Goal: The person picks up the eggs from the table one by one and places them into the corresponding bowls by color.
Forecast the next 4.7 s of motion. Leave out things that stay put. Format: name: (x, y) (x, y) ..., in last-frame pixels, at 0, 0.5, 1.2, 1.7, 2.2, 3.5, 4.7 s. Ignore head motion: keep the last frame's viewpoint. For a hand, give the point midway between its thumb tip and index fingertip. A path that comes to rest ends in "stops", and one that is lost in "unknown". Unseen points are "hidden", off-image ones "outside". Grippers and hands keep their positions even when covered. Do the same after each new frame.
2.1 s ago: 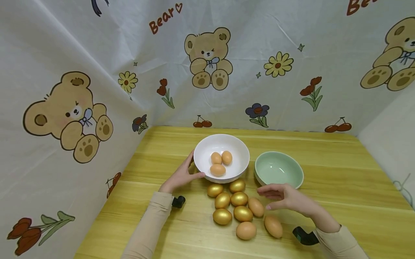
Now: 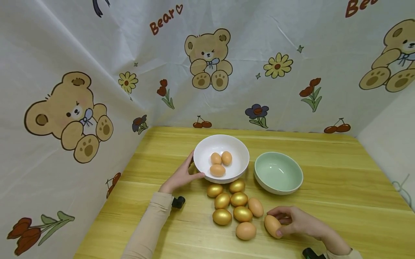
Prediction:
brown egg: (273, 227) (274, 224) (272, 220) (270, 205) (264, 186) (233, 157) (227, 165)
right hand: (276, 224) (277, 222) (274, 218) (272, 202) (266, 184) (234, 156) (229, 165)

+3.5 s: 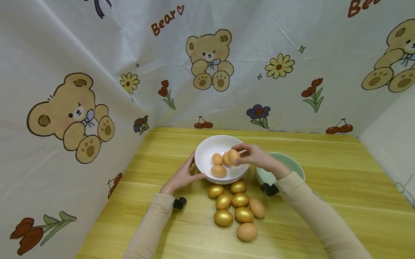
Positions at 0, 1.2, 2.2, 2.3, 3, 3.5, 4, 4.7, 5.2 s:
brown egg: (234, 158) (228, 165) (231, 170) stops
right hand: (235, 156) (230, 166) (233, 170) (233, 170) (233, 168) (236, 163) (243, 161) (252, 171) (256, 189)

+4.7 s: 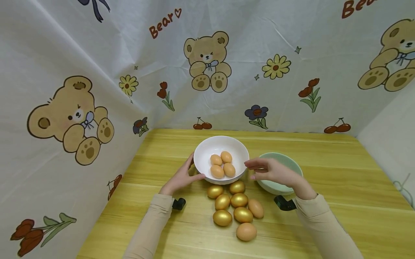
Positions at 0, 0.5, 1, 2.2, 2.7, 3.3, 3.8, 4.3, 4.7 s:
brown egg: (256, 209) (256, 209) (256, 209) (256, 207) (256, 206) (257, 206) (258, 202) (253, 188) (243, 168)
right hand: (250, 171) (254, 188) (256, 200) (260, 207) (259, 206) (258, 205) (259, 201) (255, 186) (246, 168)

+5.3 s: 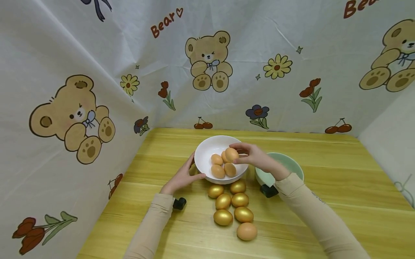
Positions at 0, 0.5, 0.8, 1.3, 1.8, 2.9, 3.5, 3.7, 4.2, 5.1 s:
brown egg: (232, 155) (225, 158) (224, 159) (223, 160) stops
right hand: (234, 155) (226, 157) (225, 158) (224, 159) (224, 160) (222, 164) (222, 159) (224, 156) (231, 152) (239, 174)

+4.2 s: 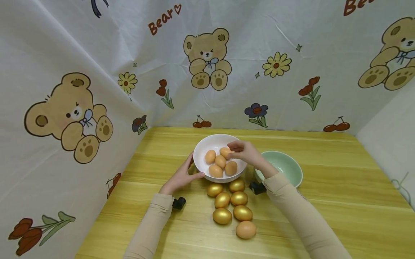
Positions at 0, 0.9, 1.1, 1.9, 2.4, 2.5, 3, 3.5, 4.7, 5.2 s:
brown egg: (246, 229) (246, 229) (246, 229) (246, 229) (246, 230) (246, 230) (246, 231) (247, 236) (249, 213) (243, 169)
right hand: (230, 151) (239, 173) (241, 181) (246, 220) (248, 227) (248, 228) (246, 234) (247, 240) (249, 213) (245, 168)

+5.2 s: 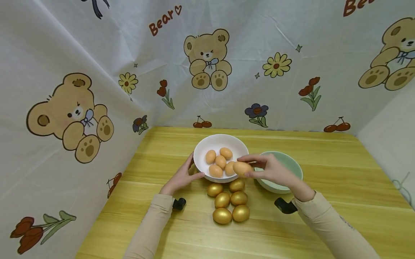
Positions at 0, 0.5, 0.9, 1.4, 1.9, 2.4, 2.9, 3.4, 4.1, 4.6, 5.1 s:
brown egg: (243, 169) (233, 150) (229, 151) (229, 155) (229, 155) (230, 156) (231, 159) stops
right hand: (245, 168) (235, 148) (230, 149) (228, 152) (229, 153) (230, 154) (230, 158) (232, 160) (231, 152) (245, 151) (272, 157)

